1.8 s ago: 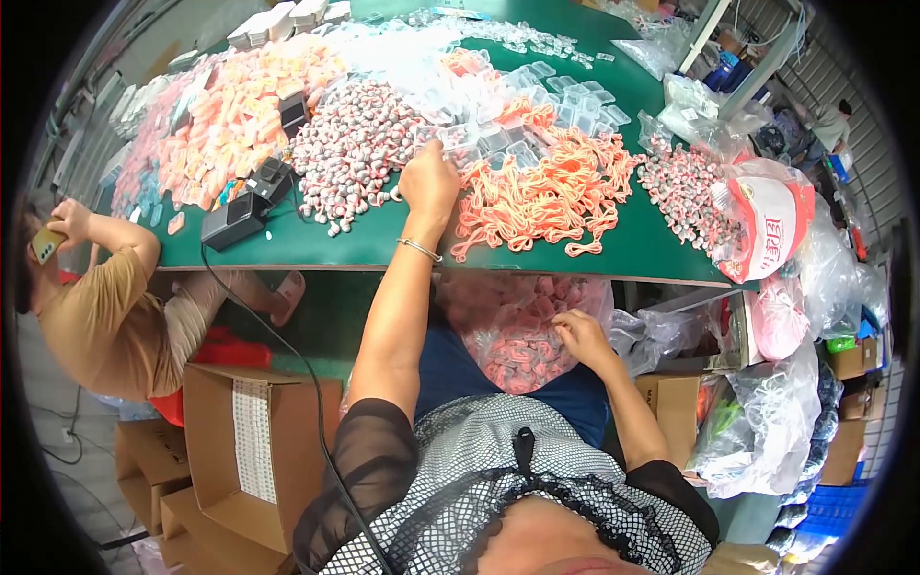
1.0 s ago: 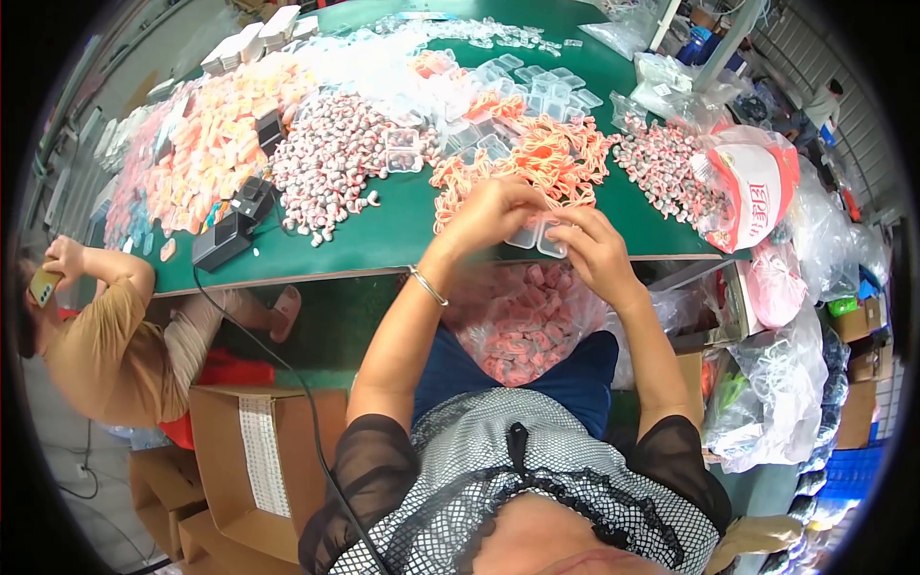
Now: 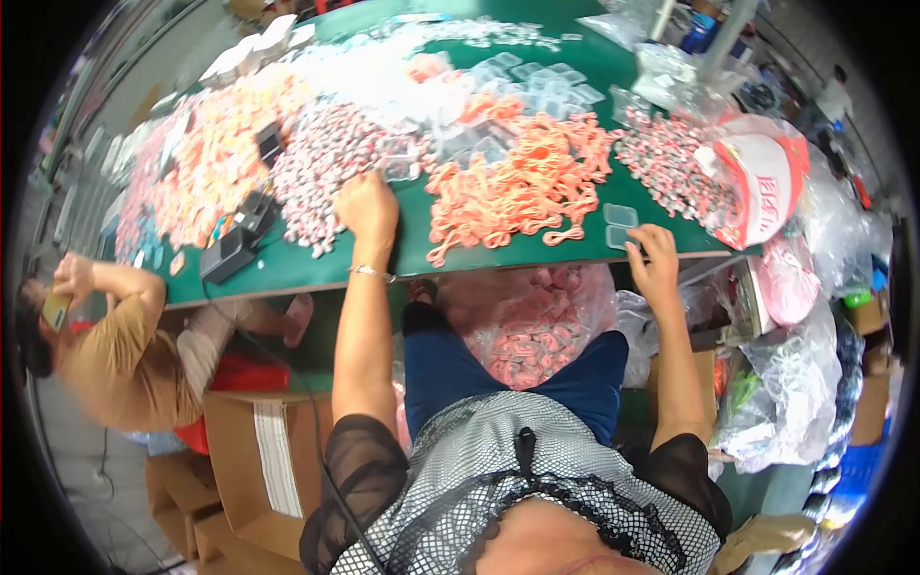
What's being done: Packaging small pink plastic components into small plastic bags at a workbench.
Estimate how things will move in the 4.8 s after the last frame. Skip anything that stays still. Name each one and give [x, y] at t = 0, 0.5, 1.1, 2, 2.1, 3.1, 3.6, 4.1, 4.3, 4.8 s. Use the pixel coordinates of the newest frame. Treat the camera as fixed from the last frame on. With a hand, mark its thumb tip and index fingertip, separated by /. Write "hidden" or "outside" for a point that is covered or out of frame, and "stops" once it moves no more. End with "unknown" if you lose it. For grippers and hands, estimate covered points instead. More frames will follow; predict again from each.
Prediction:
coiled orange cord: hidden hidden hidden hidden hidden [597, 218] [622, 234] stops
left hand: [379, 177]/[374, 181] [382, 179]/[373, 175] [424, 190]/[427, 180] [613, 239]/[605, 233] [613, 243]/[606, 235] [592, 219]/[591, 218] [614, 218]/[611, 218] [618, 243]/[617, 229] stops
right hand: [630, 245]/[633, 234] [647, 189]/[649, 185] [642, 178]/[642, 171] [626, 240]/[630, 235] [627, 240]/[630, 235] [602, 232]/[600, 211] [627, 228]/[628, 221] [629, 232]/[630, 226] [630, 235]/[630, 228] [629, 220]/[628, 202]

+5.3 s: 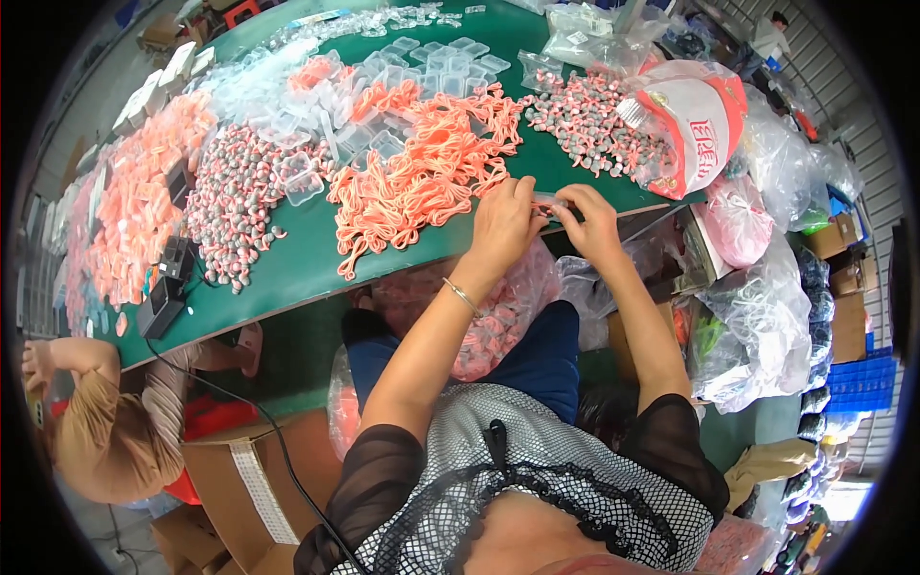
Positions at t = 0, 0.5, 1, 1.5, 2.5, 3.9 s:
clear hinged plastic case: [546, 204] [542, 206] [542, 206] [538, 207] [522, 238] hidden
left hand: [540, 220]/[531, 181] [527, 209]/[520, 202] [531, 222]/[519, 184] [523, 229]/[517, 193] [513, 247]/[507, 236] [475, 301]/[479, 293]
right hand: [554, 208]/[561, 196] [551, 216]/[557, 205] [551, 216]/[557, 206] [547, 220]/[554, 209] [527, 240]/[523, 223] [468, 125]/[468, 117]

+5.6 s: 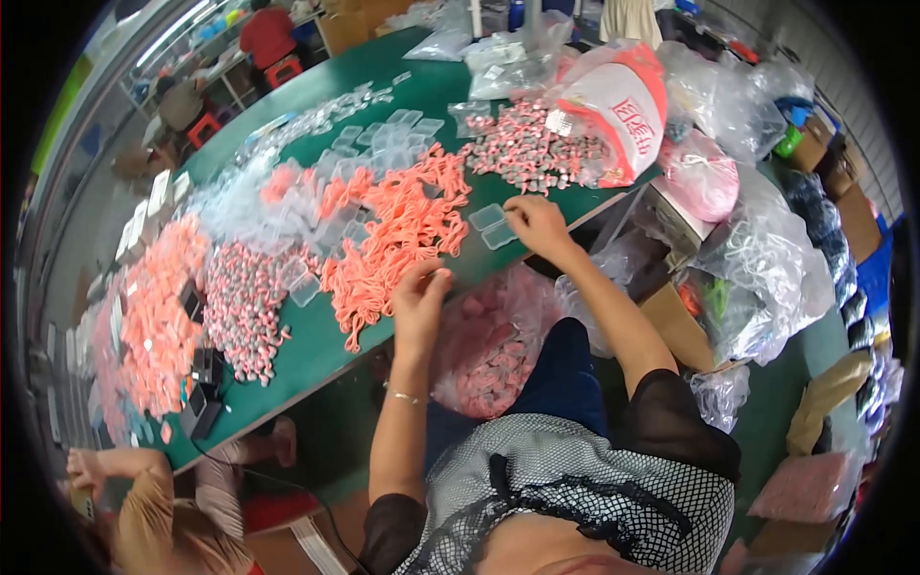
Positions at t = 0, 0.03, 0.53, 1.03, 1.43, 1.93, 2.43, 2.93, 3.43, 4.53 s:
coiled orange cord: hidden hidden hidden hidden hidden hidden [463, 180] [484, 185] [490, 237] [500, 240]
pink and grey earplugs: [444, 272] [451, 272] [476, 257] [487, 247] [495, 239] [499, 240] [502, 241] [501, 243] [498, 250] hidden
pink and grey nose clip: hidden hidden hidden [518, 215] [516, 221] [502, 235] [508, 238] [508, 239] [506, 245] hidden
left hand: [440, 274]/[438, 263] [453, 272]/[451, 261] [478, 258]/[474, 250] [488, 251]/[484, 243] [497, 241]/[491, 235] [504, 247]/[491, 229] [503, 258]/[489, 239] stops
right hand: [511, 213]/[511, 209] [513, 210]/[513, 205] [515, 184]/[514, 174] [524, 218]/[521, 213] [519, 220]/[518, 214] [512, 233]/[507, 227] [463, 186]/[468, 180] [495, 189]/[487, 179] [503, 231]/[498, 228] [503, 217]/[493, 206]

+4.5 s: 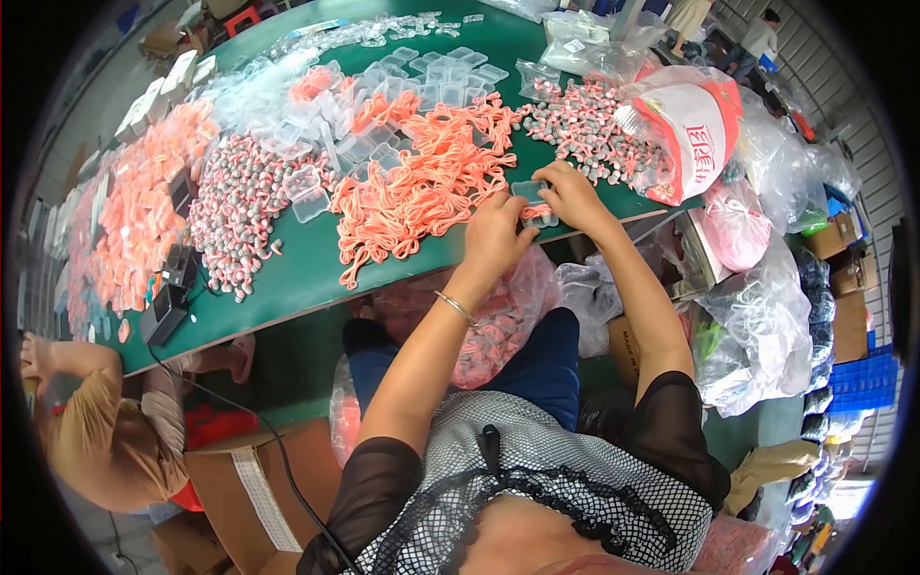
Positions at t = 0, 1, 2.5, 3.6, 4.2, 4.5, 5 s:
clear hinged plastic case: [535, 204] [532, 213] [518, 248] hidden hidden hidden hidden
clear hinged plastic case: hidden hidden hidden [478, 95] [535, 213] [527, 216] [518, 209]
left hand: [532, 232]/[523, 204] [523, 217]/[512, 213] [512, 258]/[504, 247] [475, 282]/[475, 270] [306, 234]/[298, 223] [288, 224]/[276, 209] [300, 208]/[285, 188]
right hand: [544, 189]/[537, 174] [548, 222]/[551, 213] [522, 257]/[520, 237] [477, 108]/[485, 100] [559, 192]/[554, 182] [534, 216]/[532, 199] [527, 205]/[526, 194]

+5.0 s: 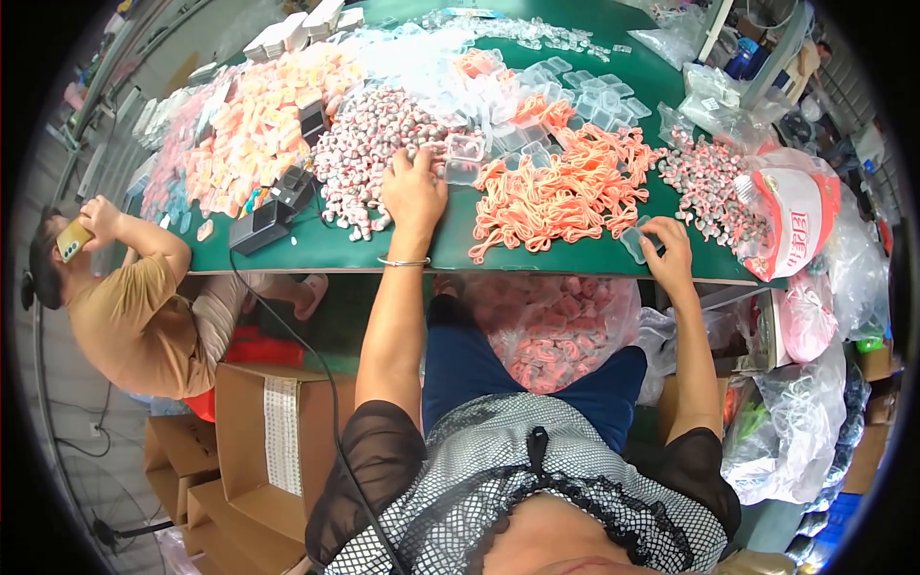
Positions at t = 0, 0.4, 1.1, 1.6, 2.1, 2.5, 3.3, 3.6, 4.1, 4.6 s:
coiled orange cord: hidden hidden hidden hidden hidden hidden [619, 218] [620, 217] [641, 233] [638, 252]
pink and grey earplugs: hidden hidden hidden [554, 212] [626, 245] [633, 246] hidden hidden [633, 253] hidden
pink and grey nose clip: hidden hidden hidden hidden hidden [664, 244] [635, 255] [640, 260] [640, 257] hidden
left hand: [437, 174]/[429, 151] [476, 189]/[462, 162] [439, 184]/[448, 166] [561, 219]/[564, 203] [629, 245]/[634, 235] [636, 249]/[634, 240] [629, 266]/[631, 247] [628, 269]/[631, 247] [627, 267]/[630, 231] [629, 266]/[634, 238]
right hand: [643, 241]/[646, 230] [643, 239]/[646, 229] [641, 240]/[643, 230] [637, 243]/[638, 234] [687, 215]/[684, 208] [670, 249]/[669, 247] [647, 258]/[647, 253] [630, 219]/[627, 202] [651, 246]/[657, 241] [649, 259]/[651, 252]

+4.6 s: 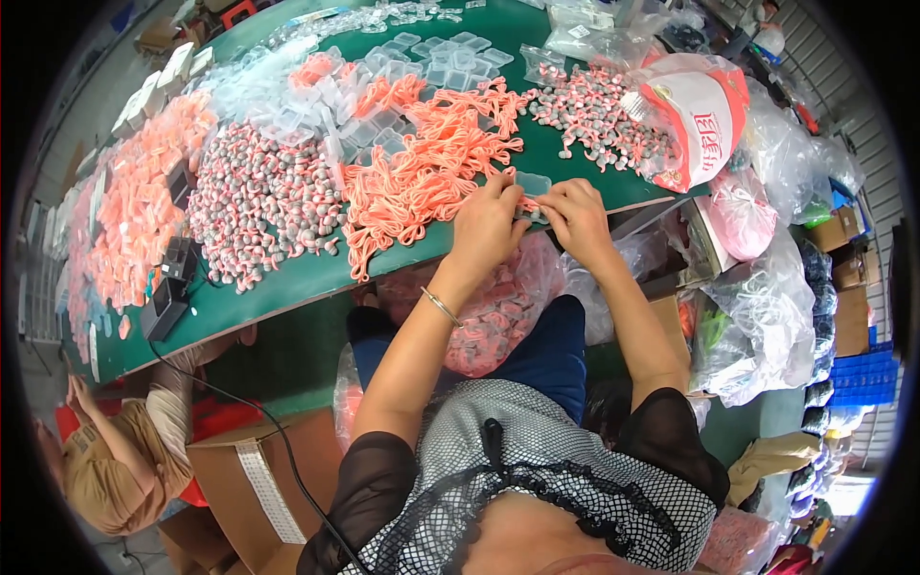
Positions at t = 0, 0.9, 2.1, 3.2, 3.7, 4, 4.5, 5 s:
clear hinged plastic case: [533, 197] [531, 201] [526, 202] [518, 236] hidden hidden hidden hidden
clear hinged plastic case: hidden hidden hidden hidden hidden [348, 142] [547, 178] [530, 185]
left hand: [524, 223]/[520, 192] [524, 223]/[515, 180] [511, 206]/[503, 204] [511, 253]/[506, 236] [492, 299]/[485, 294] [491, 301]/[491, 291] [311, 240]/[305, 235] [310, 239]/[305, 223]
right hand: [544, 209]/[544, 201] [542, 192]/[548, 182] [536, 215]/[541, 209] [528, 250]/[512, 228] [362, 162]/[335, 153] [369, 144]/[355, 136] [555, 166]/[558, 173] [541, 174]/[551, 167]

